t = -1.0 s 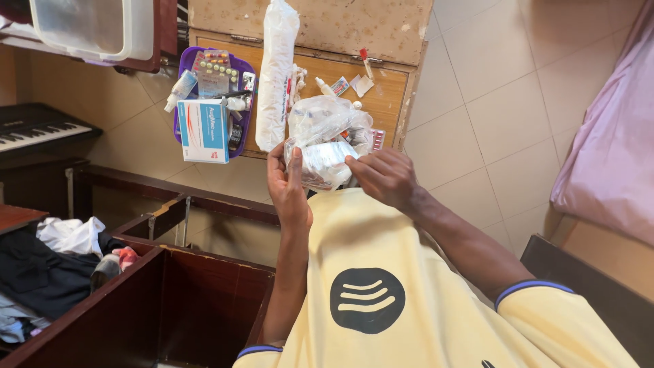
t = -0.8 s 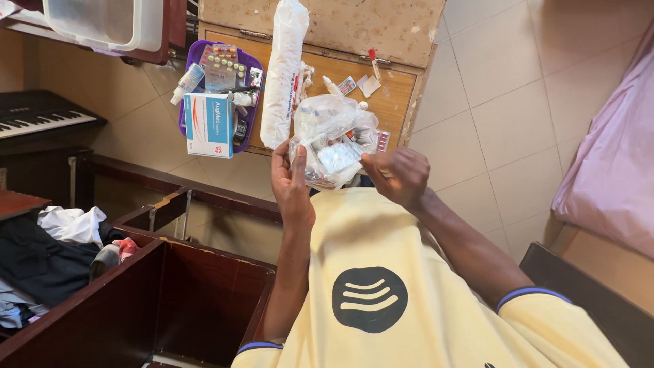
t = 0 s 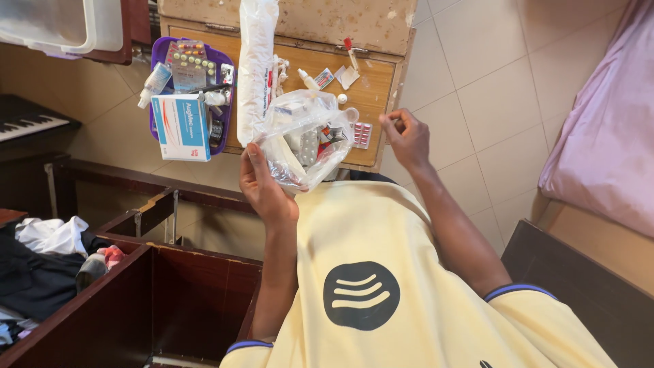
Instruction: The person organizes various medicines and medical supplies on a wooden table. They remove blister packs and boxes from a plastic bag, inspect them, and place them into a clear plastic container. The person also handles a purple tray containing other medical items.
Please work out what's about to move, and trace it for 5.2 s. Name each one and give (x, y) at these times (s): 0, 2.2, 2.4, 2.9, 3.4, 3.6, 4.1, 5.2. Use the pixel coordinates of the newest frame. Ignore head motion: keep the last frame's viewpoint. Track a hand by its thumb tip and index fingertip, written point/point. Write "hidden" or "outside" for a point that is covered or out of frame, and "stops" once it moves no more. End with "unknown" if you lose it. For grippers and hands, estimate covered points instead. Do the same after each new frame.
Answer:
clear plastic bag: (305, 138) (304, 165) (344, 97) outside outside outside outside outside
red capsule blister pack: (361, 135) (329, 150) (347, 146) hidden hidden hidden hidden hidden
left hand: (251, 149)/(265, 138) (212, 188)/(240, 172) (199, 95)/(255, 68) outside outside outside outside outside
right hand: (377, 122)/(385, 121) (339, 58)/(359, 66) outside unknown

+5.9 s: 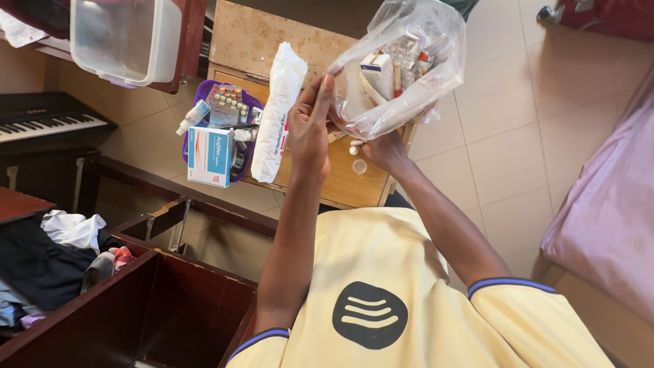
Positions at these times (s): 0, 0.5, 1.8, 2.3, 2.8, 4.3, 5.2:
clear plastic bag: (399, 70) (387, 66) (396, 70) (388, 72) (396, 75) (384, 68) (393, 74)
small printed sachet: (335, 136) (384, 171) hidden hidden hidden hidden hidden
left hand: (327, 80)/(337, 70) (317, 87)/(329, 76) (324, 88)/(334, 79) (319, 93)/(330, 82) (325, 89)/(336, 82) (315, 73)/(324, 69) (322, 83)/(337, 78)
right hand: (360, 141)/(352, 120) (387, 166)/(394, 167) (378, 151)/(385, 148) (420, 136)/(422, 129) (334, 116)/(336, 106) (314, 133)/(312, 101) (386, 134)/(387, 134)

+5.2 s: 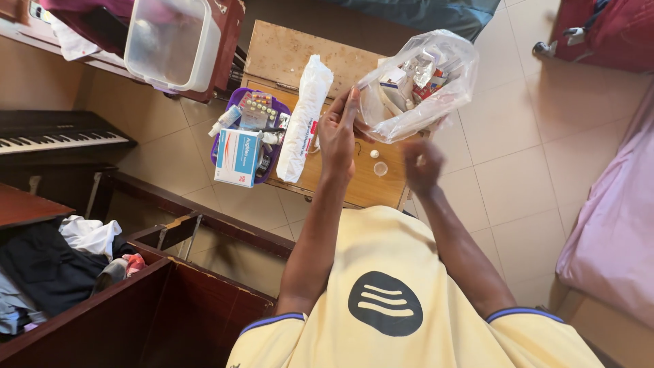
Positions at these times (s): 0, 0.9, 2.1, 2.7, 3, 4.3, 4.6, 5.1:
clear plastic bag: (417, 87) (416, 80) (409, 95) (405, 93) (403, 92) (426, 63) (407, 76) (401, 115)
small clear measuring cup: (380, 169) (380, 169) (397, 161) (431, 119) (425, 118) hidden hidden hidden
left hand: (354, 92)/(365, 90) (356, 95)/(366, 91) (346, 97)/(356, 91) (344, 100)/(357, 97) (343, 100)/(356, 96) (358, 81)/(373, 78) (351, 88)/(363, 86) (344, 135)/(356, 113)
right hand: (405, 143)/(405, 145) (423, 105)/(439, 82) (390, 173)/(400, 151) (444, 126)/(425, 101) (435, 129)/(424, 103) (481, 50)/(478, 39) (465, 77)/(464, 55) (449, 119)/(451, 104)

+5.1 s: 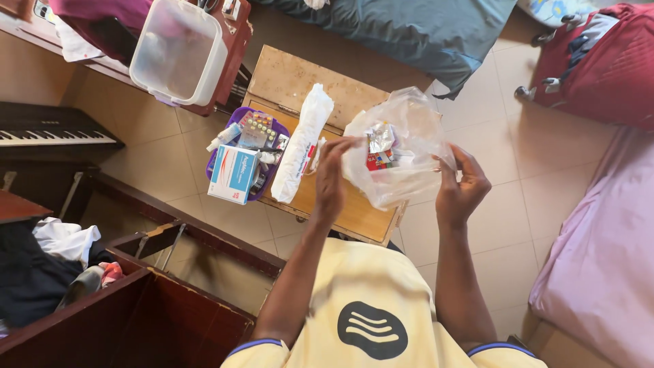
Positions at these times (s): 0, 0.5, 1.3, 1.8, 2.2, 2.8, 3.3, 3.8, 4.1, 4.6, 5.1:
clear plastic bag: (399, 148) (377, 146) (384, 174) (385, 190) (407, 185) (379, 225) (385, 231) (393, 225) (378, 228) (371, 240) (365, 241)
left hand: (343, 162)/(356, 142) (398, 185)/(365, 142) (422, 184)/(417, 164) (379, 226)/(358, 201) (348, 248)/(349, 231) outside unknown
right hand: (443, 157)/(445, 143) (412, 170)/(419, 146) (355, 174)/(368, 153) (408, 153)/(395, 172) (424, 161)/(410, 178) (392, 204)/(387, 214) (378, 215)/(382, 226) (387, 203)/(385, 194) (382, 227)/(369, 204) (376, 266)/(378, 250) (373, 270)/(356, 240)

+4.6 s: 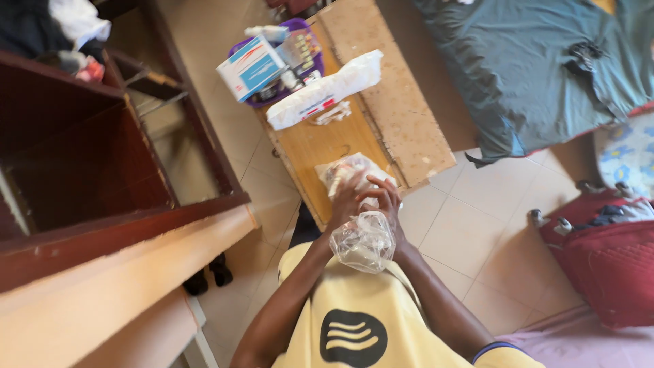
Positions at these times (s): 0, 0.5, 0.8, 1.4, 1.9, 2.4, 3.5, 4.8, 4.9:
clear plastic bag: (358, 204) (306, 212) (296, 190) (400, 175) (384, 358) outside (197, 292) (174, 298) (174, 298)
left hand: (377, 212)/(372, 184) (378, 183)/(370, 168) (358, 177)/(351, 164) (374, 195)/(374, 182) (412, 275)/(403, 267) (294, 355)/(273, 339) outside outside outside
right hand: (347, 225)/(360, 214) (350, 217)/(361, 180) (408, 183)/(423, 156) (413, 220)/(431, 183) (409, 295)/(410, 260) (309, 343)/(301, 327) (262, 272)/(264, 272) (246, 301)/(245, 289) (248, 310)/(247, 300)

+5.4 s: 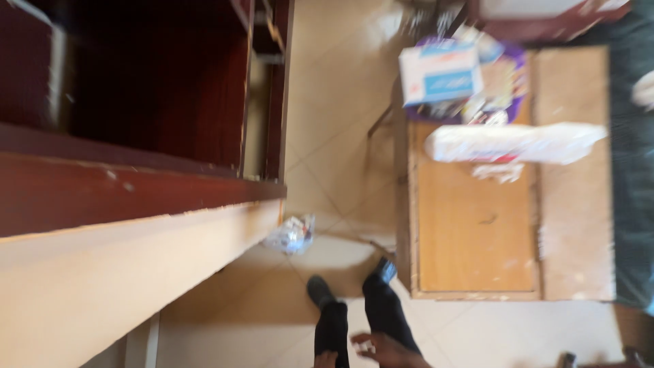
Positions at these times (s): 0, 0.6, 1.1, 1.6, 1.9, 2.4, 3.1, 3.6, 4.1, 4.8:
white cotton wool roll: (514, 143) (514, 143) (514, 143) (478, 124) (477, 163) (493, 100) stops
clear plastic container: hidden outside outside outside outside outside outside outside (529, 47) (531, 14)
left hand: (351, 363)/(330, 336) (333, 215)/(335, 215) (343, 44)/(343, 64) outside outside outside outside outside outside outside
right hand: (356, 354)/(350, 337) (439, 234)/(422, 236) (445, 94)/(438, 109) (450, 72)/(456, 81) (453, 130)/(462, 142) (460, 61)/(464, 68) outside outside (521, 62)/(514, 73) (438, 10)/(445, 16)

